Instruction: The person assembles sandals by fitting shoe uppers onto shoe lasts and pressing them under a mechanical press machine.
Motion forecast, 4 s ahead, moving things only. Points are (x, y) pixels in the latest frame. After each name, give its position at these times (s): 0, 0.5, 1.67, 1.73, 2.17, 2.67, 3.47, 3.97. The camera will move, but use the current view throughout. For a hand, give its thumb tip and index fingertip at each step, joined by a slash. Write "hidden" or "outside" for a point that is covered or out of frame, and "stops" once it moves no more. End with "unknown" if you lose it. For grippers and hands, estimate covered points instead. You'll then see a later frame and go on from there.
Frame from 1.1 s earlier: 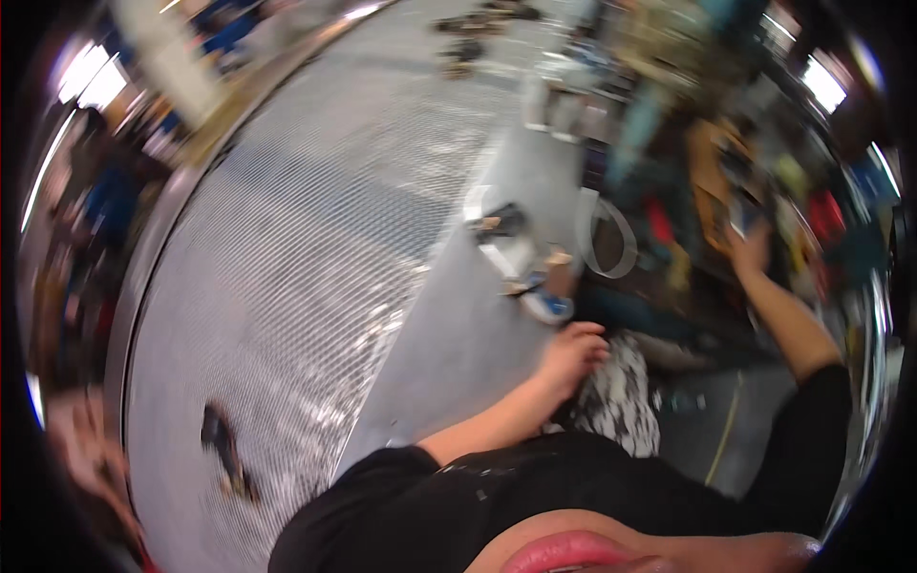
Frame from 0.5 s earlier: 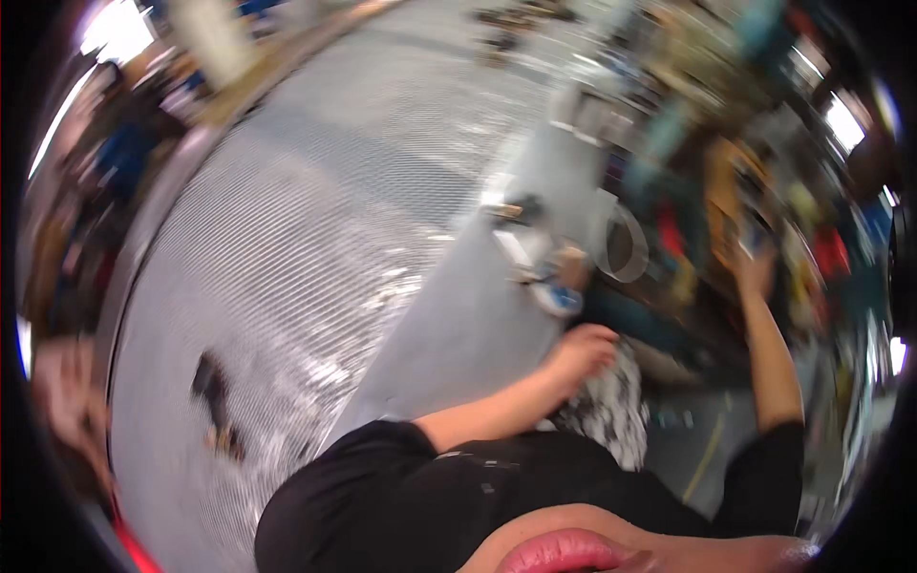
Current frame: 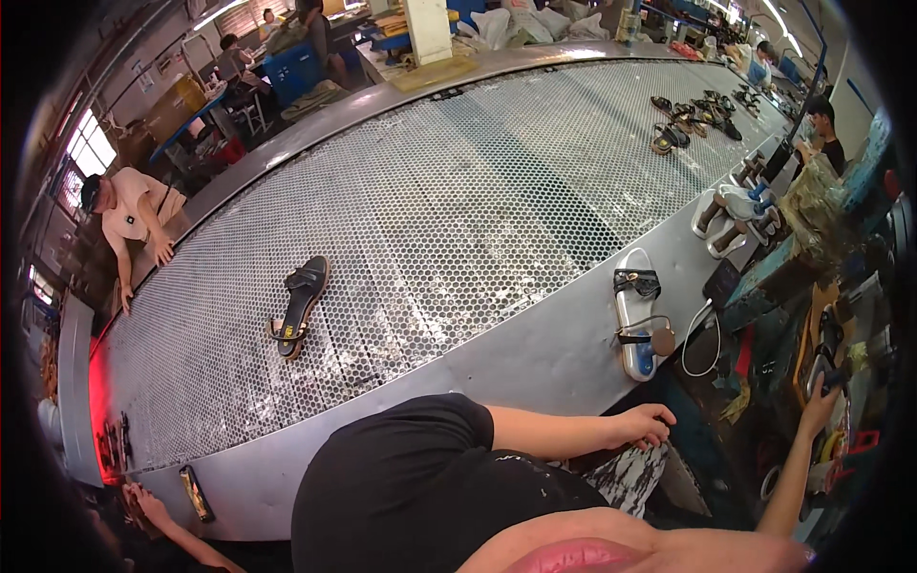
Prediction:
black strappy sandal: (299, 307) (299, 307) (330, 280) (344, 275) (554, 414) (646, 258) stops
sandal on white and blue last: (638, 315) (638, 315) (629, 324) (629, 317) (611, 325) (578, 382) (756, 499) (645, 341)
dark sandal on blue-heeled last: (828, 351) (818, 347) (821, 372) (821, 372) (821, 372) (821, 372) (821, 364) (818, 389)
left hand: (666, 432)/(672, 422) (611, 473)/(633, 465) (328, 297)/(311, 296) (329, 289)/(313, 284) (525, 404)/(540, 395) (567, 333)/(585, 327) (797, 402)/(815, 362) (642, 401)/(651, 352)
right hand: (823, 375)/(837, 377) (803, 363)/(826, 366) (618, 389)/(660, 360) (605, 381)/(649, 352) (600, 372)/(635, 349) (603, 495)/(631, 471) (715, 536)/(743, 532) (781, 403)/(809, 400)

